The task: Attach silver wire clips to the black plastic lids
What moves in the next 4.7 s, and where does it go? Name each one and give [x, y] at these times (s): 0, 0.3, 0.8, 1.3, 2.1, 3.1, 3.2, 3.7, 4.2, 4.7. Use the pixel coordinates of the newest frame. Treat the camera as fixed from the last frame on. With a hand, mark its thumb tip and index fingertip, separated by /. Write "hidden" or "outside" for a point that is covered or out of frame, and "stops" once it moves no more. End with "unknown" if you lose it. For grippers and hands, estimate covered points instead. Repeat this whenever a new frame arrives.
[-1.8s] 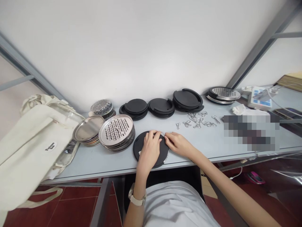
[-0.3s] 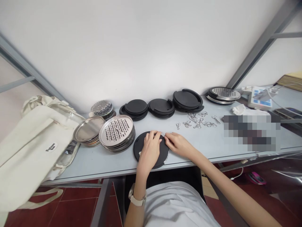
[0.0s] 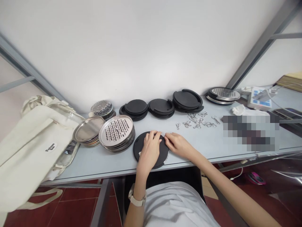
left hand: [160, 140]/[164, 135] [157, 139]/[164, 135] [159, 139]/[161, 135] [161, 140]/[164, 132] [162, 137]/[167, 127] [162, 137]/[170, 129] [162, 137]/[170, 130] [162, 137]/[167, 130] stops

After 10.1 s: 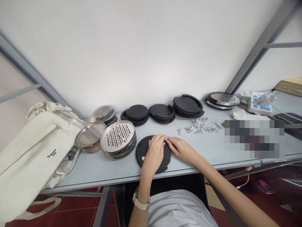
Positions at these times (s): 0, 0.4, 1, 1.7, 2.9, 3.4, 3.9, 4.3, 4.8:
left hand: [164, 143]/[170, 138] [164, 143]/[170, 138] [164, 143]/[170, 138] [164, 143]/[171, 138] [164, 143]/[171, 137] [164, 143]/[171, 137] [163, 143]/[171, 137] [163, 143]/[169, 134] [164, 143]/[166, 131]

